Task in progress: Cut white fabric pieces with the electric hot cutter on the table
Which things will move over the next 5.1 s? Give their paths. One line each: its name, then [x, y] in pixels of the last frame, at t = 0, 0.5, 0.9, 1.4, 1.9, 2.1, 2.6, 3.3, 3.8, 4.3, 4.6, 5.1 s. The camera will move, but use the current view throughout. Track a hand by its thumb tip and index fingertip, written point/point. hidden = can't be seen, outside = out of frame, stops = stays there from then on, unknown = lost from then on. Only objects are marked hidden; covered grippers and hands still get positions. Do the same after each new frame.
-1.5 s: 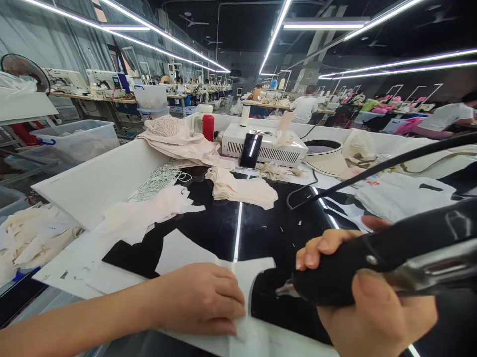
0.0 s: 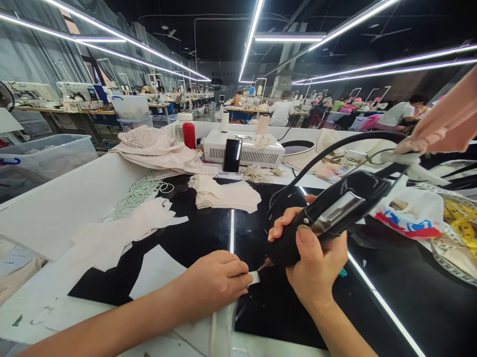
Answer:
black electric hot cutter: [328, 218] [326, 218] [325, 215] [325, 216] [324, 219] [321, 217] [328, 224] [327, 224] [329, 224] [309, 222] [323, 222] [331, 228]
left hand: [248, 289]/[251, 281] [249, 289]/[252, 282] [249, 288]/[252, 282] [248, 289]/[250, 285] [247, 288]/[250, 282] [247, 288]/[250, 281] [247, 290]/[251, 282] [242, 283]/[242, 289] [232, 285]/[235, 292] [231, 284]/[236, 292] [232, 283]/[237, 292] [232, 282]/[234, 295]
right hand: [295, 220]/[304, 209] [294, 221]/[303, 208] [293, 221]/[303, 207] [291, 221]/[300, 207] [291, 222]/[301, 209] [289, 221]/[300, 207] [293, 228]/[307, 209] [291, 228]/[307, 209] [293, 228]/[307, 209] [278, 227]/[292, 205] [288, 226]/[304, 206] [295, 233]/[306, 208]

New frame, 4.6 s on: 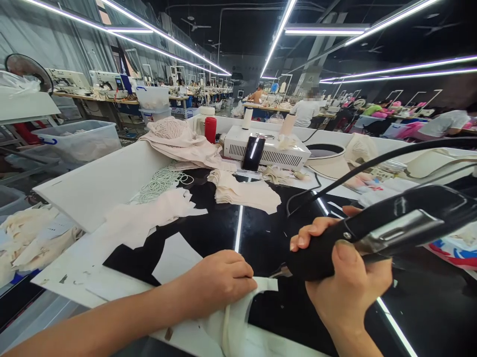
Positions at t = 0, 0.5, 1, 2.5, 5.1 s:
black electric hot cutter: [369, 231] [381, 239] [362, 243] [387, 257] hidden
white fabric piece: [212, 292] [212, 292] [211, 293] [208, 276] [211, 268]
left hand: [247, 279]/[252, 288] [248, 278]/[249, 290] [248, 278]/[249, 290] [225, 268]/[247, 271] [258, 347]/[257, 288]
right hand: [326, 231]/[343, 212] [337, 239]/[346, 215] [327, 245]/[340, 221] [336, 248]/[355, 234] unknown

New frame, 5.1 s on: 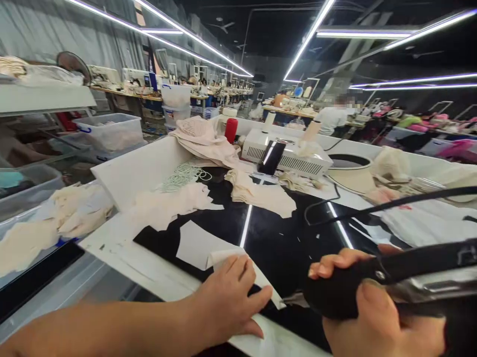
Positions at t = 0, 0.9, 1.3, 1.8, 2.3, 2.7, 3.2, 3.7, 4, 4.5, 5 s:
black electric hot cutter: hidden [377, 251] [364, 240] [350, 232] [358, 246] [357, 241] [336, 236] [333, 226] [369, 241] outside outside
white fabric piece: [222, 260] [221, 259] [220, 258] [218, 256] [221, 258] [220, 258] [222, 258] [222, 259] [224, 261] [245, 269] [244, 271]
left hand: [262, 339]/[266, 284] [252, 350]/[265, 289] [251, 350]/[263, 289] [245, 345]/[262, 289] [250, 347]/[258, 291] [248, 344]/[255, 290] [259, 351]/[259, 291] [254, 323]/[256, 285] [221, 275]/[234, 278] [272, 284]/[269, 279] [271, 287]/[270, 278]

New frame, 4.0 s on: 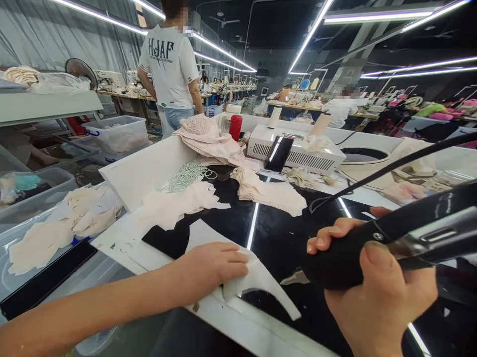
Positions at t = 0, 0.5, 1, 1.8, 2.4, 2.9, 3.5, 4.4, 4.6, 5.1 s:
black electric hot cutter: [395, 241] outside outside outside outside outside outside [433, 269] outside outside
white fabric piece: [233, 260] [255, 269] [254, 270] [253, 281] [252, 277] [254, 277] [255, 277] [268, 277] [258, 280] [259, 285]
left hand: [230, 274]/[244, 278] [283, 285]/[279, 279] [282, 288]/[281, 278] [311, 321]/[302, 324] [298, 314]/[302, 317] [296, 316]/[305, 316] [299, 314]/[303, 316] [274, 310]/[279, 286] [291, 327]/[290, 297] [289, 331]/[294, 301]
right hand: [351, 234]/[373, 213] [458, 290]/outside [447, 296]/[466, 269] [448, 299]/[467, 270] [450, 303]/[473, 276] [447, 286]/[465, 265] [425, 273]/[450, 255] [368, 269]/[405, 265] [384, 274]/[435, 266] [428, 288]/[446, 264]

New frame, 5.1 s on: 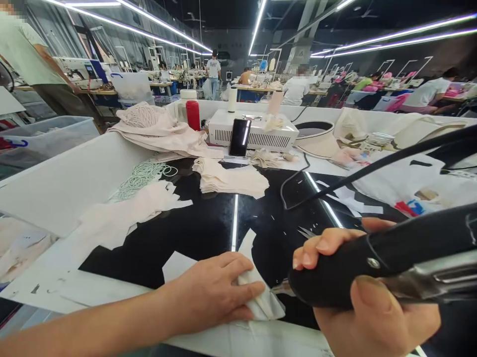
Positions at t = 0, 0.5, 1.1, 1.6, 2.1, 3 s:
black electric hot cutter: [395, 262] [365, 245] [352, 233] [362, 238] [359, 241] [341, 225]
white fabric piece: [227, 280] [227, 277] [227, 278] [235, 290] [237, 298] [239, 299]
left hand: [257, 317]/[260, 286] [261, 322]/[264, 290] [259, 321]/[264, 288] [261, 318]/[250, 286] [244, 290]/[246, 276] [247, 299]/[252, 280]
right hand: [348, 260]/[364, 226] [330, 239]/[350, 212] [309, 227]/[332, 204] [318, 239]/[335, 210] [314, 238]/[332, 210] [300, 222]/[324, 199]

